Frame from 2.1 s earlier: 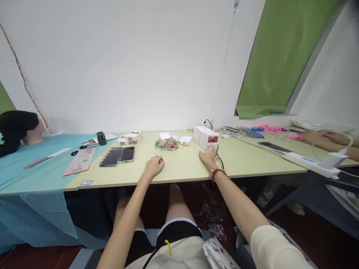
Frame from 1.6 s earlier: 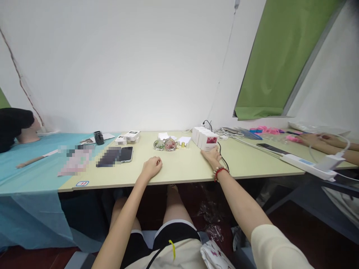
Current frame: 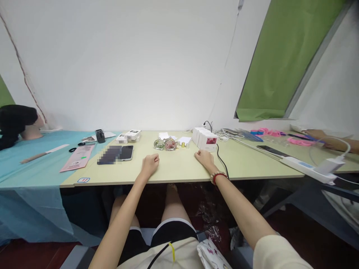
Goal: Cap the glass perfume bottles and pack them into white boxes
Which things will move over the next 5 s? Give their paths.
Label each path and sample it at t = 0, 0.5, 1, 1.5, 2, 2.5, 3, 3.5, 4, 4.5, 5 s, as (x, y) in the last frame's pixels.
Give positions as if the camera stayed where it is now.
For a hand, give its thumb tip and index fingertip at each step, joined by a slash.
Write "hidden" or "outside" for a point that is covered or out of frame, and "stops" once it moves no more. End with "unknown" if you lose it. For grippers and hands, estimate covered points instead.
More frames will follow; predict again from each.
pink glass perfume bottle: (171, 145) (171, 145) (171, 145) (171, 147) (161, 153) stops
small gold spray nozzle: (181, 144) hidden hidden hidden hidden hidden hidden (173, 150) (170, 149) stops
left hand: (154, 161)/(155, 164) (156, 162)/(156, 165) (157, 163)/(156, 165) (157, 161)/(157, 164) (160, 156)/(155, 150) (156, 156)/(155, 150) (158, 158)/(159, 157) (158, 158)/(160, 157) (158, 158)/(160, 157) (157, 158)/(159, 158) (157, 156)/(155, 151)
right hand: (197, 155)/(198, 158) (181, 153)/(182, 146) unknown

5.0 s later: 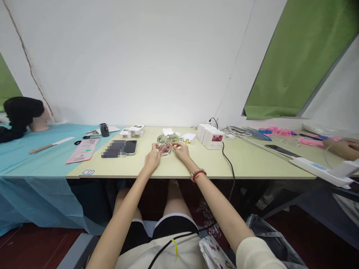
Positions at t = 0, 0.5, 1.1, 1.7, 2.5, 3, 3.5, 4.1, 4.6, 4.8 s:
right hand: (173, 147)/(171, 144) (174, 141)/(172, 140) (169, 142)/(168, 142) (170, 143)/(169, 141) (170, 144)/(169, 142) (169, 146)/(171, 138) (162, 153)/(168, 143) (171, 148)/(172, 143) (186, 148)/(186, 142) (189, 148)/(189, 142)

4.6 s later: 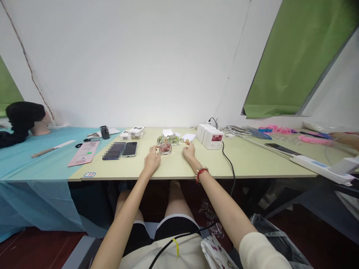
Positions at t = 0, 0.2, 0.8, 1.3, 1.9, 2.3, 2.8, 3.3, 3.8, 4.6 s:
gold perfume cap: (187, 142) (187, 142) hidden hidden hidden (185, 144) (183, 146) (182, 148) (181, 146) (178, 146)
left hand: (159, 154)/(160, 149) (159, 154)/(159, 149) (159, 154)/(159, 149) (159, 154)/(160, 149) (159, 154)/(160, 149) (160, 154)/(161, 147) (164, 155)/(161, 143) (164, 156)/(166, 152) (165, 154)/(165, 153) (160, 151)/(160, 147)
right hand: (186, 148)/(186, 143) (189, 148)/(189, 143) (182, 148)/(184, 140) (182, 148)/(184, 140) (179, 149)/(183, 141) (184, 148)/(185, 144) (187, 149)/(189, 146) (182, 150)/(181, 149) (182, 149)/(179, 145) (176, 145)/(175, 145)

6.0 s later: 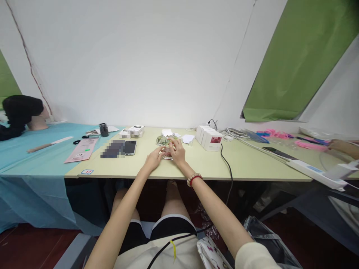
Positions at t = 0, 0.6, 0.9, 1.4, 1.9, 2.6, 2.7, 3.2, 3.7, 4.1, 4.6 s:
pink glass perfume bottle: (167, 152) (167, 153) (167, 152) (167, 153) (167, 153) (169, 149) (171, 148) (175, 146) stops
gold perfume cap: (171, 142) (170, 143) (170, 143) (170, 145) (170, 146) (171, 142) (173, 142) (177, 140) stops
white box with green picture: (136, 129) (136, 129) (136, 129) (136, 129) (136, 129) (136, 129) (136, 129) (136, 129) (136, 129) (139, 128) (146, 127)
left hand: (164, 153)/(166, 148) (164, 153)/(166, 148) (164, 153)/(166, 148) (164, 153)/(166, 147) (163, 153)/(166, 148) (159, 156)/(161, 147) (159, 156)/(160, 147) (148, 144)/(145, 141) (140, 136)/(139, 129) (137, 133)/(132, 128) (148, 132)/(142, 124)
right hand: (171, 143)/(168, 139) (169, 145)/(168, 138) (169, 146)/(168, 136) (169, 146)/(167, 140) (166, 148)/(167, 142) (165, 153)/(171, 140) (168, 152)/(173, 140) (174, 151)/(179, 140) (174, 150)/(180, 137) (174, 151)/(180, 139) (177, 148)/(182, 142)

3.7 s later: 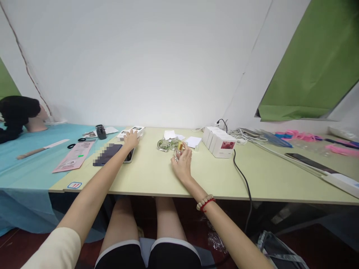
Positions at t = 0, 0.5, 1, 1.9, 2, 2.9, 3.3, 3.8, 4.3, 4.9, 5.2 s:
white box with green picture: (137, 130) (139, 130) (147, 129) (154, 135) stops
white box with pink picture: (140, 135) (140, 135) (140, 135) (140, 135) (140, 135) (141, 134) (143, 124) (155, 167) (158, 162) stops
white cardboard insert: (169, 134) (169, 134) (169, 134) (169, 134) (169, 134) (169, 134) (169, 134) (169, 134) (169, 134) (167, 134) (168, 120)
left hand: (138, 139)/(137, 132) (135, 136)/(130, 130) (148, 135)/(142, 125) (131, 134)/(123, 132) (133, 134)/(125, 129) (144, 140)/(136, 133) (149, 135)/(134, 122) (136, 162)/(153, 156) (156, 157)/(159, 155) (150, 156)/(156, 156) (153, 154)/(156, 147)
right hand: (176, 158)/(184, 143) (177, 160)/(184, 145) (180, 156)/(186, 147) (179, 156)/(182, 148) (179, 156)/(181, 148) (174, 154)/(177, 148) (185, 150)/(190, 144) (174, 131)/(178, 132) (175, 134)/(178, 132) (168, 138)/(166, 134) (175, 116)/(174, 118)

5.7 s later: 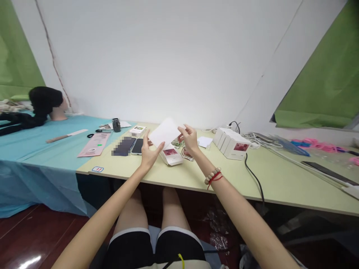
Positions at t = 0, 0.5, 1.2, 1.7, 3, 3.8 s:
white cardboard insert: (164, 133) (170, 140) (168, 142) (167, 141) (165, 142) (171, 152)
left hand: (164, 145)/(152, 132) (159, 144)/(159, 143) (159, 145)/(156, 144) (159, 145)/(155, 143) (159, 145)/(160, 142) (163, 146)/(166, 153)
right hand: (179, 127)/(178, 130) (169, 148)/(174, 141) (173, 148)/(174, 143) (173, 148)/(176, 143) (170, 149)/(173, 143) (169, 154)/(167, 150)

